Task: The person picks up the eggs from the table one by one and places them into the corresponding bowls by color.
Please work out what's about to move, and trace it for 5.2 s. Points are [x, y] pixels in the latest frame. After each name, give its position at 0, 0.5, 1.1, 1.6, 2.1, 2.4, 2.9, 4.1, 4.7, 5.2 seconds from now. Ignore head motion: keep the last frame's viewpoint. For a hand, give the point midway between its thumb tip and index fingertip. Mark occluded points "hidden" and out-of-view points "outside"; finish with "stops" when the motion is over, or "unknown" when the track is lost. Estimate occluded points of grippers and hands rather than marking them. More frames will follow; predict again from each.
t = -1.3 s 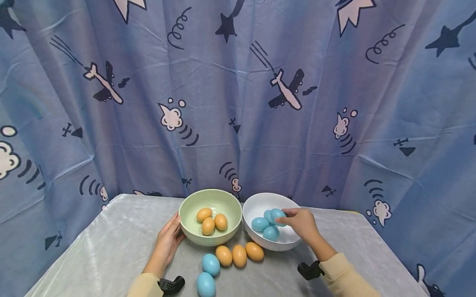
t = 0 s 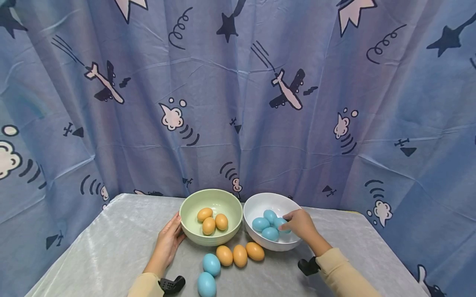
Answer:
right hand: [289, 225] [286, 228] [286, 226] [274, 214] [255, 225] [248, 235] [236, 257] [222, 276] [215, 282] [209, 285]

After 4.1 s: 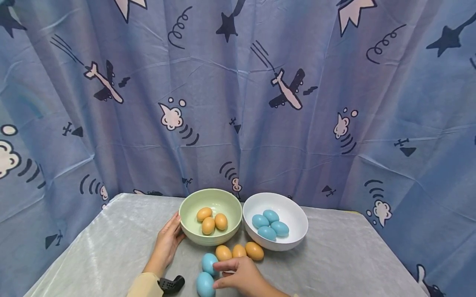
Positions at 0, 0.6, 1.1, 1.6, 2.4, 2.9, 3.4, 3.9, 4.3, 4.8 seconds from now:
blue egg: [205, 285] [204, 286] [200, 286] [199, 287] [213, 266] [224, 251] [238, 236] [247, 228] [251, 226] [256, 220]
right hand: [221, 276] [214, 282] [209, 284] [209, 285] [222, 264] [233, 247] [247, 232] [256, 225] [260, 223] [265, 218]

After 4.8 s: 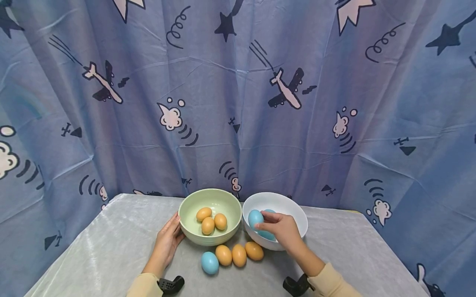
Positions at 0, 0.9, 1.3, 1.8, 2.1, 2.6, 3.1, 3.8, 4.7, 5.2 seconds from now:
blue egg: [256, 220] [259, 219] [257, 222] [256, 223] [255, 224] [260, 229] stops
right hand: [265, 217] [267, 217] [265, 220] [264, 223] [265, 224] [267, 218] [268, 238] [271, 256] [267, 255] [264, 254]

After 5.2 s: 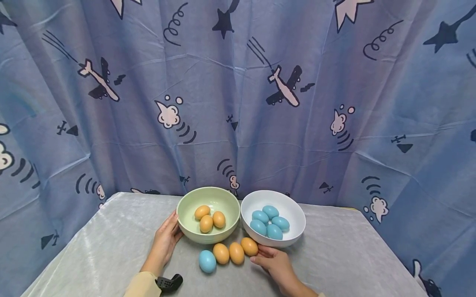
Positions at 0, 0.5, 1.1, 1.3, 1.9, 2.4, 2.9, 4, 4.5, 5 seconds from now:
orange egg: [249, 247] [248, 244] [246, 243] [244, 243] [240, 241] [237, 241] [237, 242] [237, 241] [236, 237] [235, 227]
right hand: [262, 252] [258, 246] [256, 245] [255, 244] [252, 240] [248, 238] [248, 238] [249, 237] [247, 233] [247, 224]

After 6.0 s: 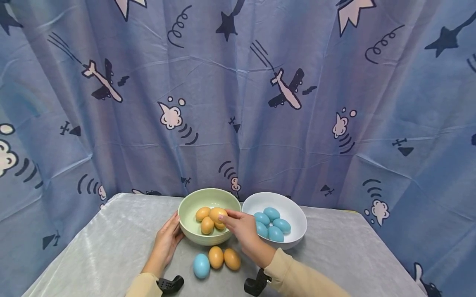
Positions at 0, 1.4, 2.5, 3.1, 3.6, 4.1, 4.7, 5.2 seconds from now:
orange egg: [219, 215] [197, 214] [196, 223] [196, 226] stops
right hand: [230, 213] [207, 212] [205, 221] [205, 222] [205, 220] [227, 229] [239, 239] [241, 249]

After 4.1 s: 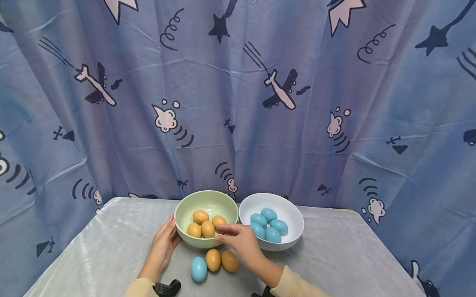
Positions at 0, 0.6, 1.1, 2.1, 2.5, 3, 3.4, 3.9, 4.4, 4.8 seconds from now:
orange egg: [229, 262] [229, 262] [229, 262] [230, 260] [230, 259] [229, 253] [228, 248] [225, 240] [220, 233] [214, 229]
right hand: [223, 231] [236, 240] [237, 250] [237, 259] [237, 258] [238, 251] [236, 245] [233, 237] [228, 230] [223, 227]

